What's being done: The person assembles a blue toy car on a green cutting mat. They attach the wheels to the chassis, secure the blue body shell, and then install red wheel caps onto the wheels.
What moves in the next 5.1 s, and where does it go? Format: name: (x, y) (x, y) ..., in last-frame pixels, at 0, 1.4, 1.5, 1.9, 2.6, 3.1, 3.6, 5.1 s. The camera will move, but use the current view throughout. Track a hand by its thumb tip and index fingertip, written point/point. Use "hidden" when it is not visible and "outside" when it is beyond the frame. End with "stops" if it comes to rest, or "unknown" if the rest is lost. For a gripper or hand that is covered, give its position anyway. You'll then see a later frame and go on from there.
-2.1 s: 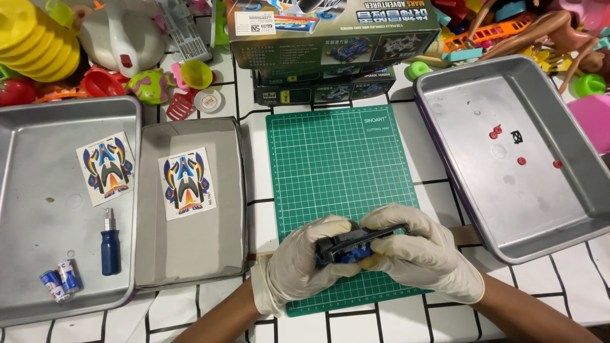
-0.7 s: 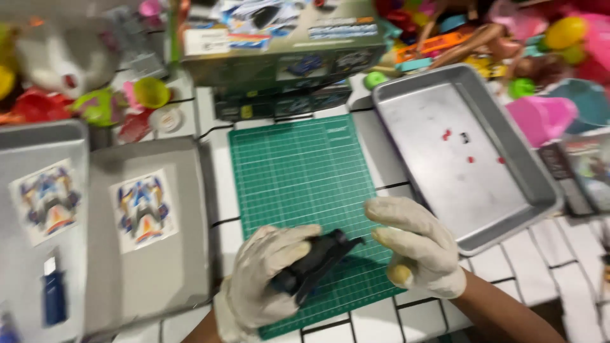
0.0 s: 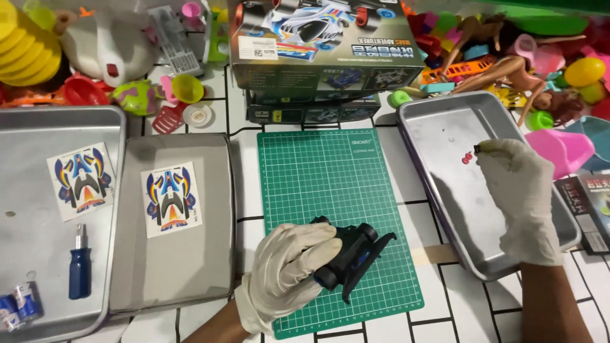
blue toy car: (349, 257) (342, 247) (342, 247) (337, 245) (335, 247) (329, 257) (341, 261) (332, 221)
left hand: (327, 258)/(335, 241) (330, 246)/(332, 237) (334, 250)/(328, 233) (330, 250)/(335, 241) (333, 251)/(324, 231) (344, 260)/(338, 237) (345, 263)/(339, 255) (341, 243)/(314, 206)
right hand: (485, 159)/(481, 145) (408, 271)/(404, 260) (361, 252)/(354, 248) (357, 254)/(354, 246) (356, 251)/(354, 249) (351, 255)/(356, 254) (355, 276)/(358, 212) (358, 202)/(357, 183)

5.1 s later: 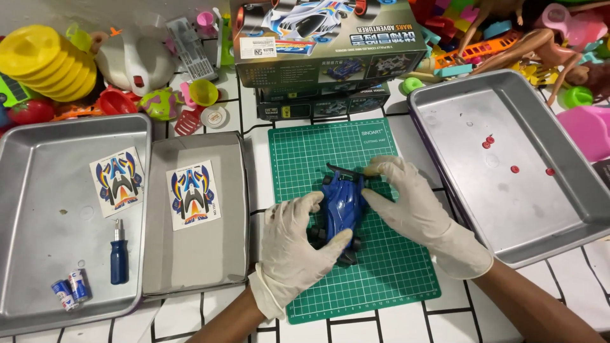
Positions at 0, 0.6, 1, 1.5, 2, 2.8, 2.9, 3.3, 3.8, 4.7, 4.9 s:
blue toy car: (340, 212) (346, 208) (350, 215) (350, 208) (351, 205) (349, 207) (348, 211) (353, 221) (353, 231) (356, 227) (356, 226)
red wheel cap: (515, 169) (507, 158) (503, 152) (398, 193) (391, 186) (393, 189) (396, 202) (399, 239) (394, 265) stops
red wheel cap: (490, 140) (490, 140) (490, 140) (490, 140) (490, 140) (490, 140) (490, 140) (490, 140) (496, 139) (402, 210) (399, 210)
left hand: (349, 233)/(323, 198) (358, 248)/(329, 194) (372, 274)/(330, 193) (363, 253)/(329, 198) (353, 241)/(330, 197) (348, 246)/(329, 197) (343, 248)/(329, 198) (330, 249)/(339, 201) (325, 250)/(347, 208) stops
right hand: (367, 192)/(365, 174) (518, 171)/(516, 168) (504, 160)/(503, 148) (400, 201)/(395, 186) (390, 192)/(389, 181) (398, 206)/(412, 214) (427, 196)/(431, 199) (506, 147)/(489, 140) (509, 138)/(495, 137) (403, 216)/(396, 204) (401, 214)/(394, 205)

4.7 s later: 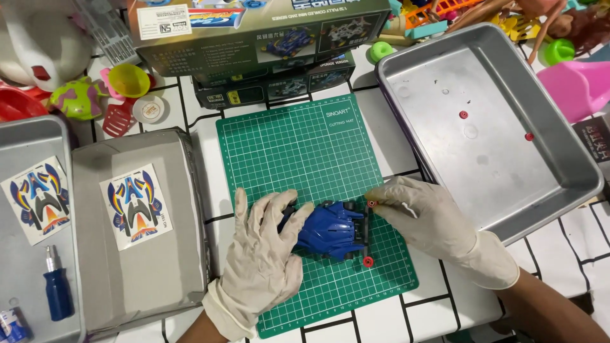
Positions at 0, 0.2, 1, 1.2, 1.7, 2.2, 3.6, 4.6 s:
blue toy car: (322, 230) (322, 229) (322, 231) (324, 232) (334, 238) (336, 239) (349, 252) (345, 252)
red wheel cap: (368, 261) (368, 261) (368, 261) (368, 263) (358, 284) (354, 297) (325, 317) (325, 317)
red wheel cap: (372, 203) (369, 203) (370, 204) (371, 205) (384, 232) (392, 254) (383, 308) (383, 308)
red wheel cap: (463, 114) (463, 114) (463, 114) (463, 114) hidden hidden (374, 195) (363, 201)
left hand: (291, 255)/(310, 205) (291, 255)/(309, 206) (293, 255)/(309, 207) (294, 262)/(311, 203) (302, 242)/(338, 211) (358, 248)/(295, 183) (364, 283)/(346, 193) (362, 286)/(341, 196)
right hand: (374, 209)/(366, 196) (372, 207)/(364, 196) (379, 219)/(405, 222) (440, 165)/(439, 161) (472, 128)/(467, 128) (475, 124)/(470, 118) (377, 204)/(370, 191) (373, 217)/(382, 228)

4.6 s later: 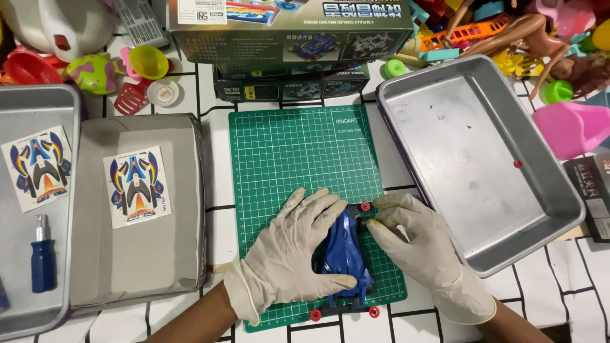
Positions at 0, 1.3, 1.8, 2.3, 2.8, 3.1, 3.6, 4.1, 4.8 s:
blue toy car: (344, 253) (321, 246) (321, 245) (327, 259) (327, 254) (325, 250) (320, 246) (320, 244) (315, 253)
red wheel cap: (315, 315) (249, 216) stops
red wheel cap: (365, 207) (353, 271) (349, 275) stops
red wheel cap: (518, 164) (370, 215) (354, 207) (348, 218) stops
left hand: (357, 287)/(345, 199) (303, 269)/(301, 229) (296, 258)/(303, 228) (302, 248)/(309, 248) (302, 233)/(305, 240) (290, 247)/(302, 245) (307, 267)/(304, 233) (310, 266)/(309, 231) (296, 275)/(307, 245)
right hand: (373, 224)/(380, 235) (373, 220)/(376, 208) (355, 214)/(353, 199) (347, 212)/(349, 203) (349, 214)/(351, 199) (348, 215)/(350, 199) (354, 222)/(374, 229) (490, 134)/(488, 127) (470, 133)/(470, 124)

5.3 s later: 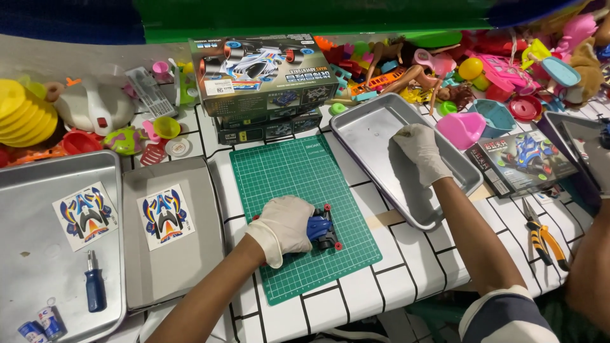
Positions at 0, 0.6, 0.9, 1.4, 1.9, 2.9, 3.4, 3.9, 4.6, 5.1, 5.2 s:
right hand: (397, 139)/(396, 135) (324, 199)/(321, 195) (327, 202)/(325, 199) (324, 203)/(324, 201) (326, 201)/(321, 196) (325, 203)/(323, 201) (328, 202)/(322, 196) stops

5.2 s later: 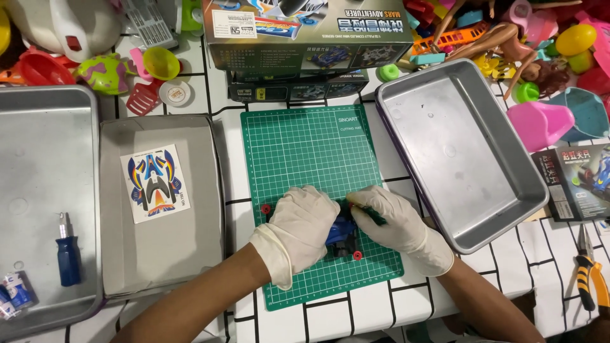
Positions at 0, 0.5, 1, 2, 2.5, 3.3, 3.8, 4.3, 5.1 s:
blue toy car: (335, 232) (334, 232) (334, 232) (329, 230) (325, 224) (329, 223) stops
left hand: (311, 241)/(313, 215) (313, 243)/(312, 213) (313, 246)/(316, 218) (318, 255)/(316, 217) (311, 249)/(305, 210) (325, 249)/(304, 208) (305, 224)/(308, 206) (303, 215)/(309, 212) (300, 224)/(306, 214)
right hand: (354, 206)/(347, 197) (357, 206)/(348, 195) (355, 207)/(349, 197) (428, 106)/(423, 98) (417, 157)/(430, 142) (356, 241)/(356, 240) (352, 246)/(357, 258) (353, 245)/(359, 261) (356, 247)/(365, 260)

